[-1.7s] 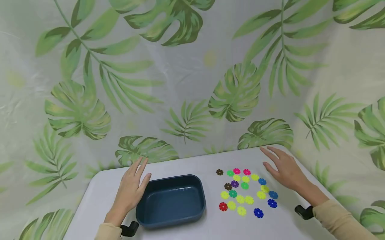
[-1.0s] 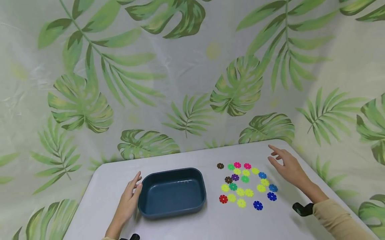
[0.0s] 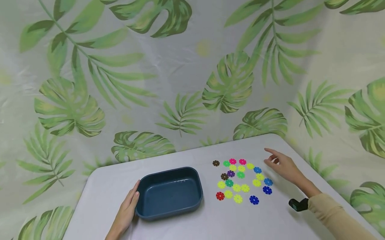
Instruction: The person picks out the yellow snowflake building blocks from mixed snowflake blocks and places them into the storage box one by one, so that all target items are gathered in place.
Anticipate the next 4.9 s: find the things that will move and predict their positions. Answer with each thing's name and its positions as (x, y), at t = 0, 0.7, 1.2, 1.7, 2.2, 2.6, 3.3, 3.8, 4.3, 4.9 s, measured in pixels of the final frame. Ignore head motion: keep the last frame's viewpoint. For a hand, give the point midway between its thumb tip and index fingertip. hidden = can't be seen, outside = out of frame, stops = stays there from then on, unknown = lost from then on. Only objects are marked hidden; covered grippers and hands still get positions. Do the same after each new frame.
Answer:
yellow snowflake block: (250, 166) (250, 166) (250, 166) (250, 166) (250, 167) (251, 167) (231, 158) (205, 156) (187, 160) (172, 168)
right hand: (266, 154) (259, 161) (255, 165) (252, 166) (252, 167) (252, 167) (233, 158) (207, 157) (190, 160) (175, 167)

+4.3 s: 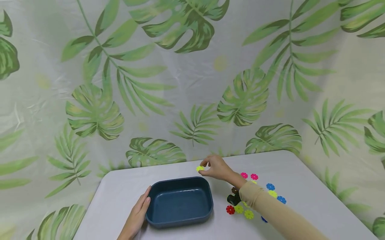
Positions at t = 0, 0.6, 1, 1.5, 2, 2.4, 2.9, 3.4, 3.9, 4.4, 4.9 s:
yellow snowflake block: (200, 169) (185, 175) (175, 179) (168, 182) (163, 187) (162, 191) (160, 193) (160, 195) stops
right hand: (202, 169) (187, 175) (177, 179) (171, 182) (165, 187) (164, 190) (163, 193) (163, 196) stops

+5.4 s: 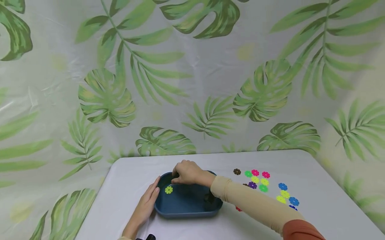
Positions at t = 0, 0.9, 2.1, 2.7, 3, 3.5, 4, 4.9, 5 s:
right hand: (175, 178) (223, 157) (285, 177) (293, 191) (293, 195) (290, 195) stops

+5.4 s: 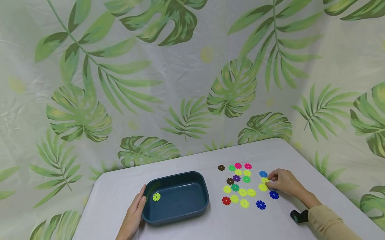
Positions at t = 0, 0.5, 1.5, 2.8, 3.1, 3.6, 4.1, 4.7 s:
yellow snowflake block: (265, 180) (265, 180) (251, 169) (189, 169) (178, 172) (168, 178) (163, 184) (162, 188)
right hand: (268, 182) (269, 183) (255, 170) (194, 168) (183, 172) (173, 178) (168, 183) (168, 188)

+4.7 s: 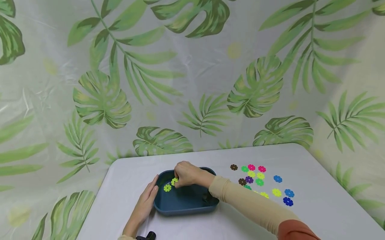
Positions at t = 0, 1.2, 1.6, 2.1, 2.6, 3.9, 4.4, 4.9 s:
right hand: (180, 182) (181, 186) (181, 187) (181, 188) (181, 187) (257, 163) (269, 170) (268, 175)

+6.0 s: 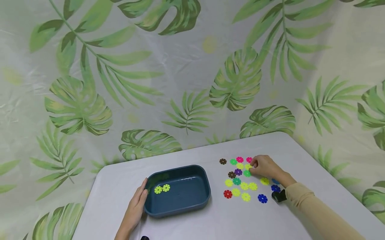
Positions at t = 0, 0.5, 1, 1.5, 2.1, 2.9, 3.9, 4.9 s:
yellow snowflake block: (248, 167) (248, 166) (238, 160) (219, 158) (198, 163) (179, 171) (172, 177) (171, 183)
right hand: (252, 168) (253, 167) (243, 162) (224, 160) (203, 162) (185, 170) (177, 177) (177, 183)

